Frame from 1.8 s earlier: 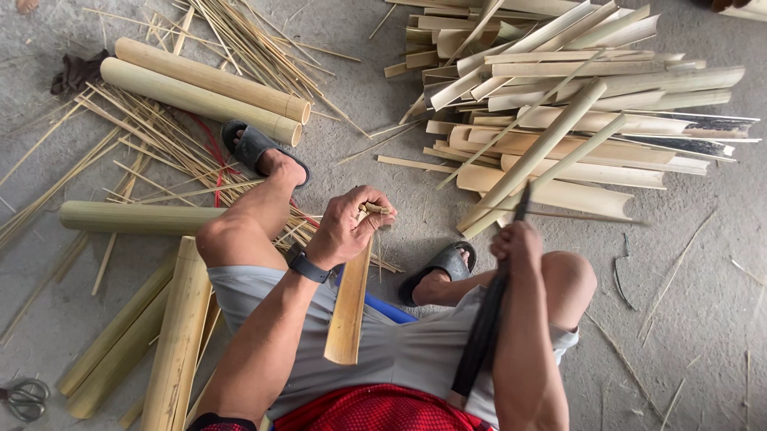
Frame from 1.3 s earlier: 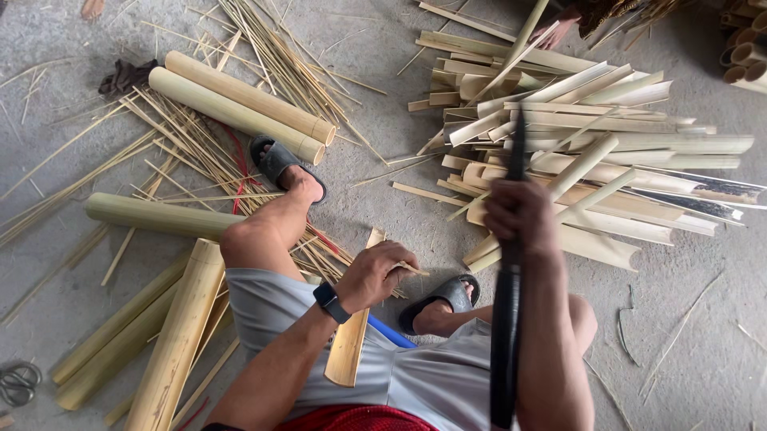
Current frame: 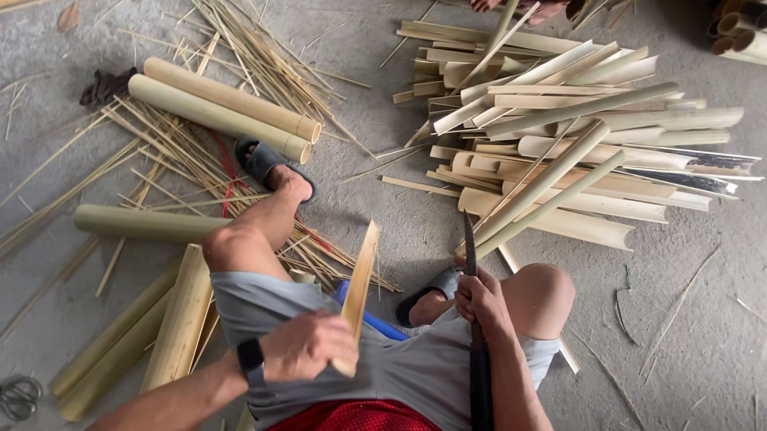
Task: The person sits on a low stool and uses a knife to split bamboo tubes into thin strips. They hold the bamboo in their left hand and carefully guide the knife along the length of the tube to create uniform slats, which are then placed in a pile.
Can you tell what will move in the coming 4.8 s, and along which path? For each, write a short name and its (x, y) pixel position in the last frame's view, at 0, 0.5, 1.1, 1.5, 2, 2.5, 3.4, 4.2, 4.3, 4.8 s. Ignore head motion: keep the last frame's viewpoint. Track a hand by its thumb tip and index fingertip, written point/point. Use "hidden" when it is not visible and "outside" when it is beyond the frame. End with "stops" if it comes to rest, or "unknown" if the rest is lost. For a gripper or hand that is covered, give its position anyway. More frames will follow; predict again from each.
long knife with black handle: (477, 323) (432, 308) (437, 292) (429, 281) (431, 293) (442, 283) (445, 289) (453, 286) (453, 288) (445, 287)
curved bamboo slat with tan inside: (357, 297) (380, 239) (371, 225) (345, 181) (349, 198) (356, 196) (363, 202) (360, 210) (359, 213) (364, 204)
thin bamboo sliver: hidden hidden hidden hidden hidden (352, 201) (350, 210) (338, 196) (337, 198) (354, 217)
left hand: (332, 354)/(350, 363) (387, 245)/(387, 233) (372, 225)/(371, 215) (316, 122)/(287, 82) (270, 73)/(264, 55) (274, 82)/(271, 57) (284, 90)/(284, 61) (277, 107)/(283, 76) (276, 108)/(281, 77) (330, 138)/(320, 109)
right hand: (462, 279)/(455, 258) (408, 279)/(412, 227) (400, 245)/(402, 216) (382, 241)/(385, 235) (385, 252)/(388, 253) (407, 240)/(415, 255) (407, 248)/(413, 263) (418, 245)/(427, 263) (419, 246)/(428, 263) (410, 249)/(418, 266)

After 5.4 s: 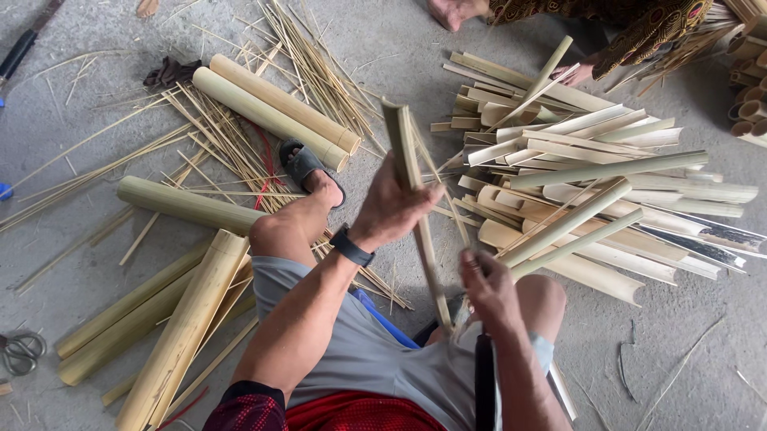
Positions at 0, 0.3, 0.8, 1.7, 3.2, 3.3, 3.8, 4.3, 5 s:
long knife with black handle: (484, 329) (515, 324) (685, 398) (471, 328) (434, 321) (435, 320) (433, 314) (427, 316) (437, 315)
curved bamboo slat with tan inside: (419, 221) (399, 213) (305, 170) (400, 234) (416, 252) (417, 253) (423, 241) (427, 242) (416, 247)
thin bamboo sliver: (447, 198) (484, 180) (686, 359) (613, 344) stops
left hand: (437, 186)/(416, 172) (415, 175)/(389, 171) (305, 138)/(287, 129) (401, 223)/(400, 217) (411, 261)/(411, 253) (409, 259)/(413, 252) (405, 247)/(408, 241) (408, 247)/(409, 242) (407, 259)/(412, 245)
right hand: (470, 251)/(469, 272) (514, 252)/(505, 281) (764, 373)/(720, 365) (456, 284)/(457, 248) (419, 288)/(441, 232) (419, 288)/(441, 232) (416, 278)/(449, 225) (410, 270)/(442, 231) (420, 280)/(434, 229)

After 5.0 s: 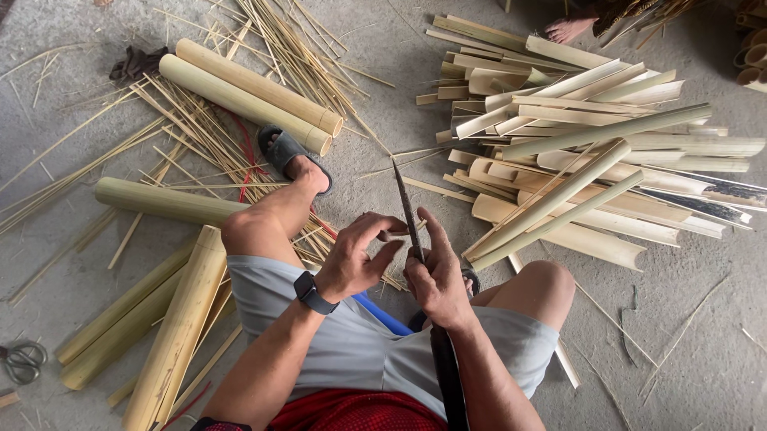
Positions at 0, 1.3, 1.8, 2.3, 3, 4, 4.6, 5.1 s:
long knife with black handle: (431, 299) (432, 296) (430, 298) (429, 300) (422, 300) (427, 305) (419, 309) (427, 307)
left hand: (397, 244)/(400, 229) (392, 237)/(401, 228) (396, 243)/(401, 234) (393, 242)/(401, 232) (389, 233)/(392, 224) (389, 239)/(394, 233) (391, 239)/(391, 231) (398, 220)/(396, 212)
right hand: (411, 265)/(424, 211) (413, 265)/(421, 213) (411, 266)/(413, 216) (408, 267)/(411, 217) (399, 258)/(405, 215) (404, 271)/(405, 227) stops

